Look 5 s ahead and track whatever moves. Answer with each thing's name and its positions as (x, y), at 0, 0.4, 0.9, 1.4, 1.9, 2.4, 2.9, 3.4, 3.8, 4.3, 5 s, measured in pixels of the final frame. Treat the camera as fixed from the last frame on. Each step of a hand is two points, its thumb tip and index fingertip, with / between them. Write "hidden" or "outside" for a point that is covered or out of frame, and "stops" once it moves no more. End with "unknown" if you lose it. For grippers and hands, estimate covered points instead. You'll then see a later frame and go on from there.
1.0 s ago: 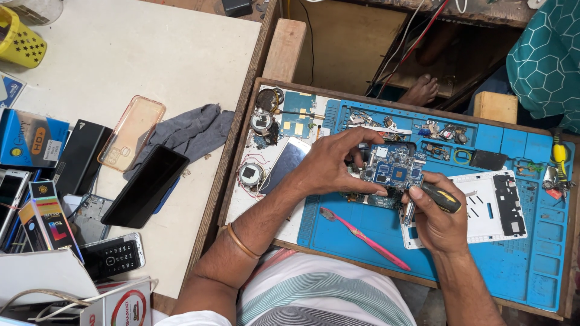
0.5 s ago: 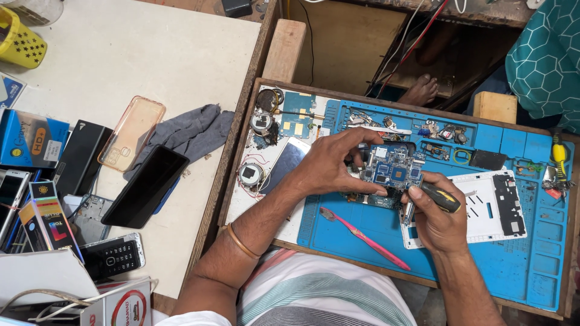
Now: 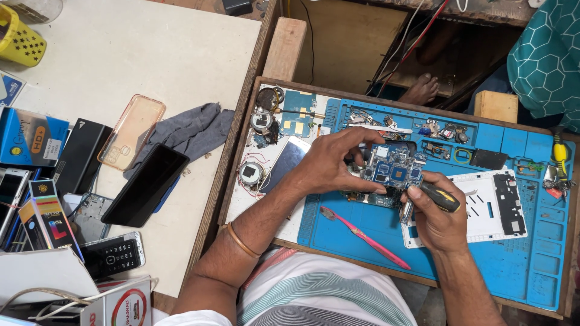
left hand: (380, 195)/(381, 141) (381, 197)/(379, 143) (380, 197)/(379, 143) (379, 198)/(379, 142) (380, 196)/(381, 141) (380, 196)/(380, 142) (400, 305)/(428, 250) outside (414, 263)/(430, 234) (385, 190)/(390, 132) (382, 192)/(388, 136)

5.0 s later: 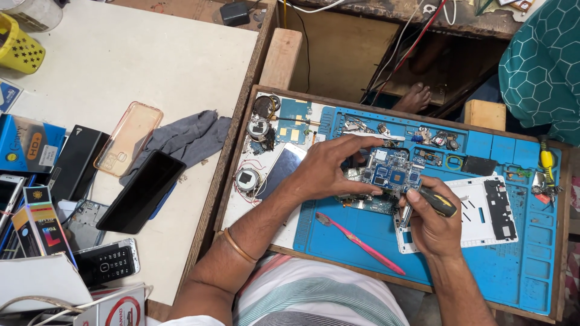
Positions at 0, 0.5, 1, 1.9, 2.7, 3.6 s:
left hand: (376, 197)/(382, 143) (376, 199)/(375, 147) (375, 198)/(376, 147) (377, 202)/(383, 149) (374, 199)/(380, 151) (374, 201)/(371, 154)

